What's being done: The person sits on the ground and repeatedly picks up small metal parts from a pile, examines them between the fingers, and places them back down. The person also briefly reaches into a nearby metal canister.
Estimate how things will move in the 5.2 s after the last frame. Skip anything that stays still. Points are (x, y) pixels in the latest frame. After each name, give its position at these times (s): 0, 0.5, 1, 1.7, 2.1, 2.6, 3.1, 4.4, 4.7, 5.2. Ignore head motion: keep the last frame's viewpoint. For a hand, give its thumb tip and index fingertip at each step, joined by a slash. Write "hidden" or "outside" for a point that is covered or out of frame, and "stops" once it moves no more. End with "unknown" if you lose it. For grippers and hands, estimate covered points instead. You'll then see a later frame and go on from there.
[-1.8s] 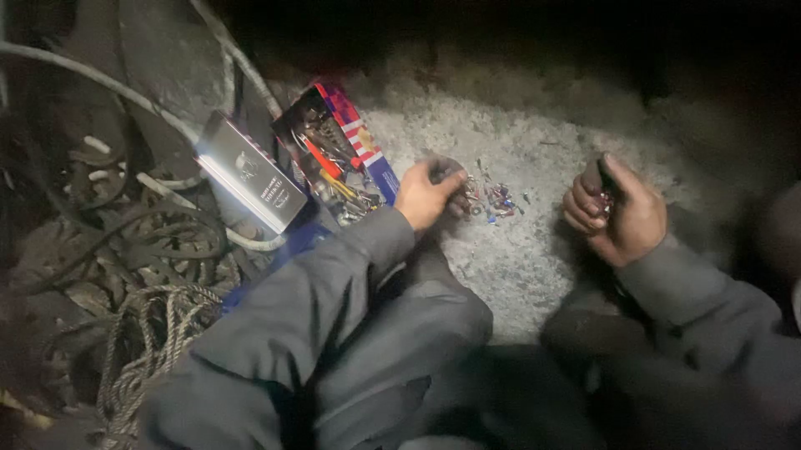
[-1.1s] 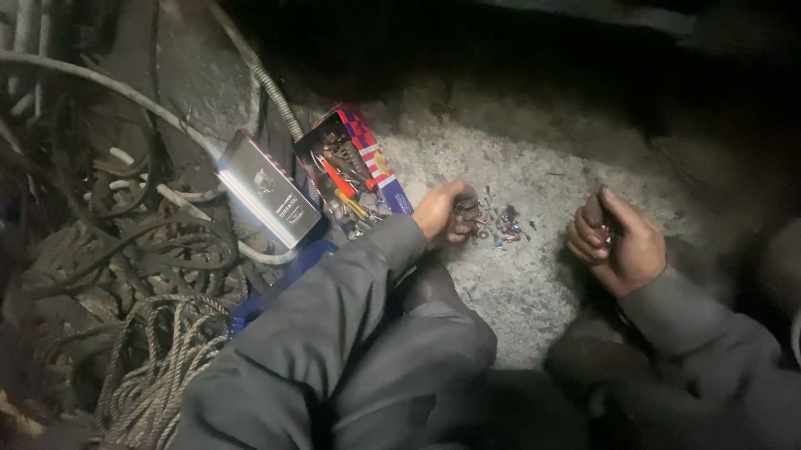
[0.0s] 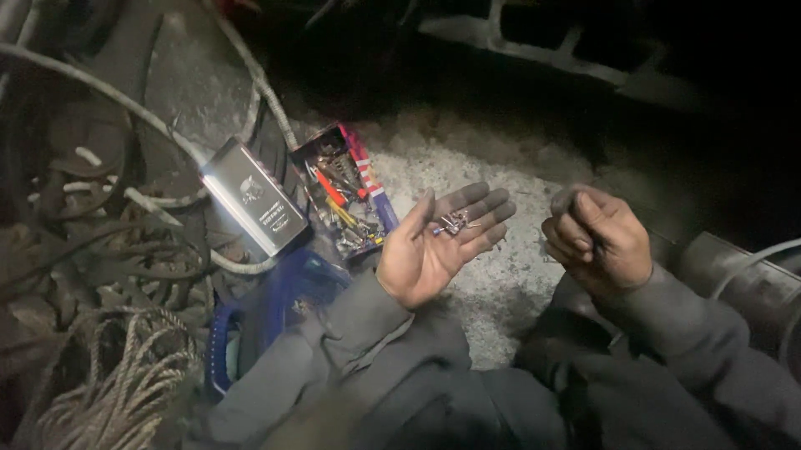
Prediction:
small bunch of silver and blue wire terminals: (452, 224) (464, 236) (470, 243) (444, 240) (448, 241) (448, 244) (450, 244) (449, 247) stops
left hand: (425, 188)/(479, 182) (444, 204)/(492, 202) (461, 222)/(488, 213) (489, 237)/(489, 228) (491, 237)/(494, 231) (494, 239)/(495, 234) (493, 239)/(495, 236) (493, 241)/(493, 237) (493, 243)/(493, 240) (481, 231)/(483, 240)
right hand: (583, 195)/(556, 204) (501, 241)/(505, 226) (507, 241)/(487, 233) (506, 244)/(505, 240) (499, 257)/(501, 250) (504, 255)/(505, 248) stops

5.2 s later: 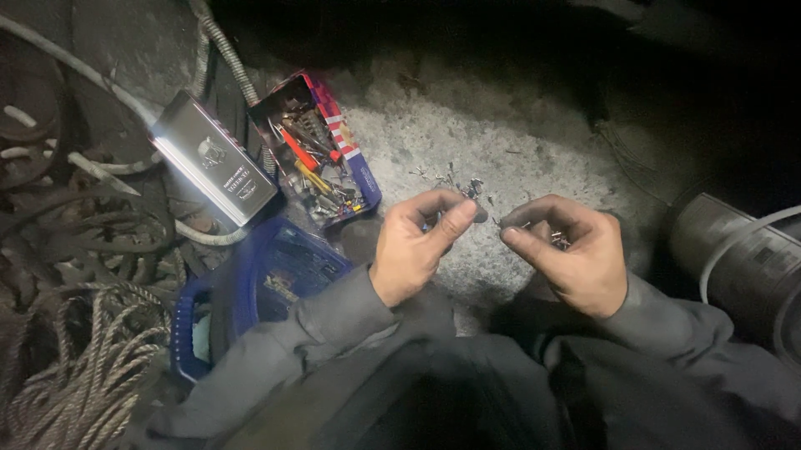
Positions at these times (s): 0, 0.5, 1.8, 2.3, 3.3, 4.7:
small bunch of silver and blue wire terminals: (432, 222) (437, 221) hidden hidden (438, 224) (451, 239)
left hand: (476, 208)/(478, 217) (484, 217)/(484, 213) (447, 214)/(447, 210) (317, 181)/(315, 180) (425, 198)/(469, 198) (431, 203)/(483, 207)
right hand: (502, 233)/(505, 222) (499, 232)/(507, 220) (492, 239)/(491, 236) (526, 218)/(513, 233) (507, 234)/(505, 219) (473, 231)/(473, 223)

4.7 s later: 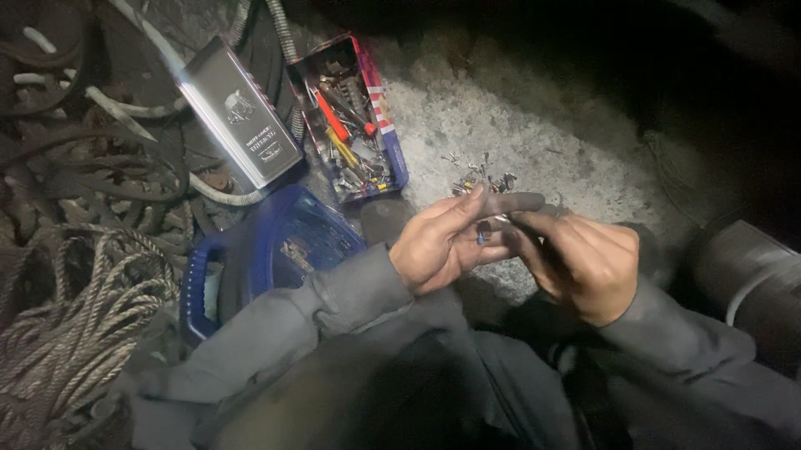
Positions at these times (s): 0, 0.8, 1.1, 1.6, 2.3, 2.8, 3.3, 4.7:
small bunch of silver and blue wire terminals: (488, 230) (496, 238) (481, 231) (417, 213) (399, 163) (396, 163) stops
left hand: (475, 189)/(526, 201) (483, 184)/(537, 214) (471, 176)/(526, 207) (392, 157)/(451, 174) (359, 109)/(430, 117) (373, 128)/(457, 144) (339, 117)/(405, 124) (367, 137)/(415, 129)
right hand: (518, 224)/(519, 216) (613, 213)/(602, 237) (625, 239)/(606, 258) (454, 175)/(450, 174) (460, 176)/(458, 158) (435, 174)/(404, 158) (425, 166)/(427, 156) (498, 151)/(492, 135)

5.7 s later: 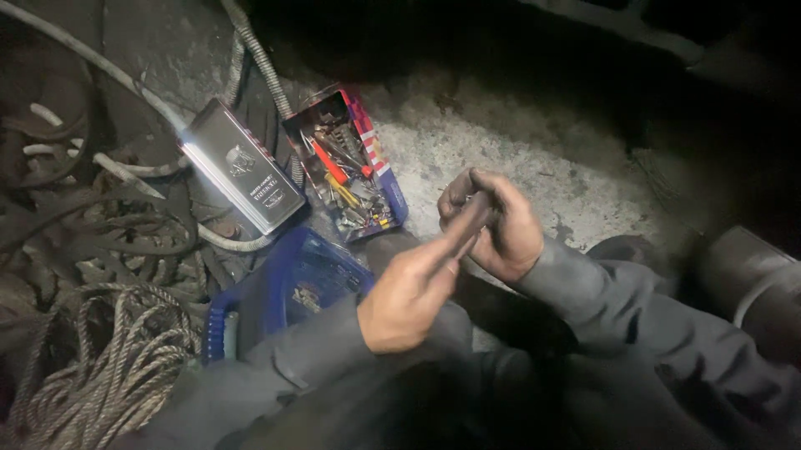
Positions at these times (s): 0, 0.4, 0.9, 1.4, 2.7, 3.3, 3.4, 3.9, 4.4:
left hand: (454, 265)/(480, 213) (350, 202)/(350, 190) (445, 201)/(447, 194) (443, 192)/(438, 192) (453, 185)/(450, 183) (531, 233)/(524, 223) (535, 238)/(527, 225) (525, 230)/(535, 222) (520, 230)/(523, 209)
right hand: (485, 171)/(454, 195) (554, 197)/(541, 233) (591, 203)/(569, 236) (575, 207)/(555, 236) (550, 211)/(542, 231) (551, 192)/(525, 205) (550, 194)/(526, 206) (556, 190)/(517, 202) (549, 193)/(508, 206)

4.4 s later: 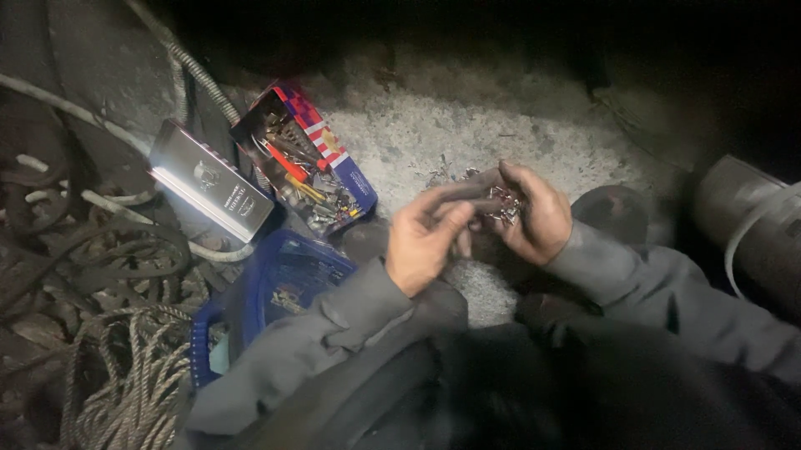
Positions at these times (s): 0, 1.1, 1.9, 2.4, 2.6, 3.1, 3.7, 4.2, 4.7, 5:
left hand: (470, 205)/(474, 182) (401, 177)/(403, 167) (416, 180)/(396, 160) (406, 232)/(403, 220) (414, 236)/(401, 218) (438, 254)/(411, 240) (447, 263)/(443, 245) (442, 262)/(442, 254) (449, 267)/(449, 260) (451, 267)/(451, 261)
right hand: (510, 157)/(472, 177) (552, 168)/(555, 205) (536, 169)/(532, 214) (445, 217)/(445, 216) (452, 232)/(453, 220) (460, 251)/(458, 233) (464, 250)/(464, 235) (467, 252)/(464, 241) (459, 251)/(458, 238) (459, 251)/(458, 239)

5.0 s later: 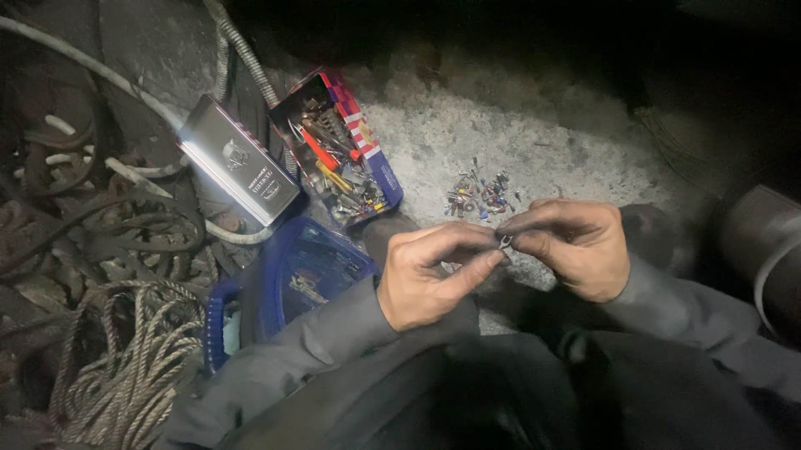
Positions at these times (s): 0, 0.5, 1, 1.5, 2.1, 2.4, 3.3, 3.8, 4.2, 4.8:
right hand: (503, 243)/(502, 231) (505, 241)/(505, 231) (506, 242)/(503, 231) (506, 242)/(504, 232) (507, 241)/(503, 234) (507, 242)/(505, 234) (504, 243)/(503, 236) (499, 249)/(501, 241) (506, 253)/(511, 241) (513, 255)/(521, 244)

